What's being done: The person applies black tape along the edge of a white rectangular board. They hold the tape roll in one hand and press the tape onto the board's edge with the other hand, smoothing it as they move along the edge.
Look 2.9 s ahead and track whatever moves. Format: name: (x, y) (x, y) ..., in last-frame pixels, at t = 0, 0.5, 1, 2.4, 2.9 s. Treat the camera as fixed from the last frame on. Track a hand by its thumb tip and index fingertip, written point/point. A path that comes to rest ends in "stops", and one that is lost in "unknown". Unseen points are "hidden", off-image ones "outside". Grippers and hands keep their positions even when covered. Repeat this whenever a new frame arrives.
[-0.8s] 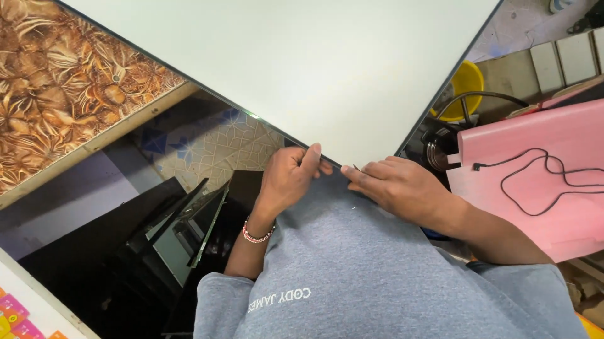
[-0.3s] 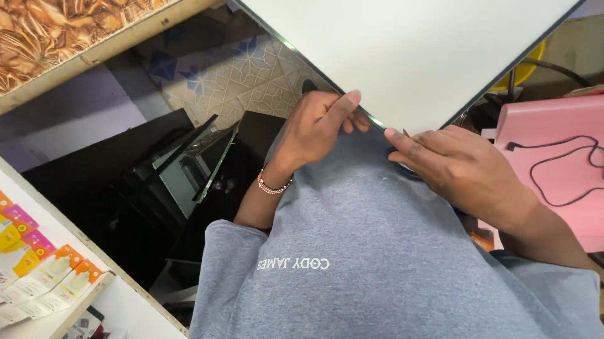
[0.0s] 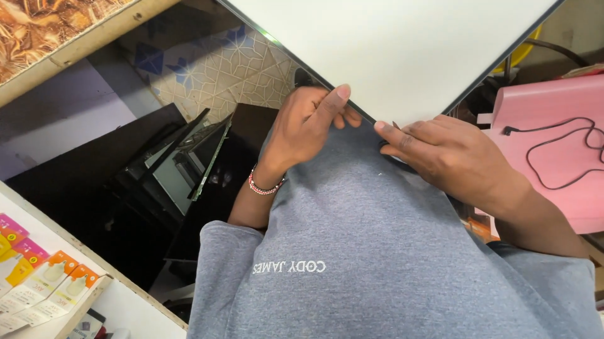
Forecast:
left hand: (347, 87)/(360, 126) (346, 88)/(359, 126) (345, 89)/(359, 128) (307, 65)/(296, 95) (294, 73)/(313, 97)

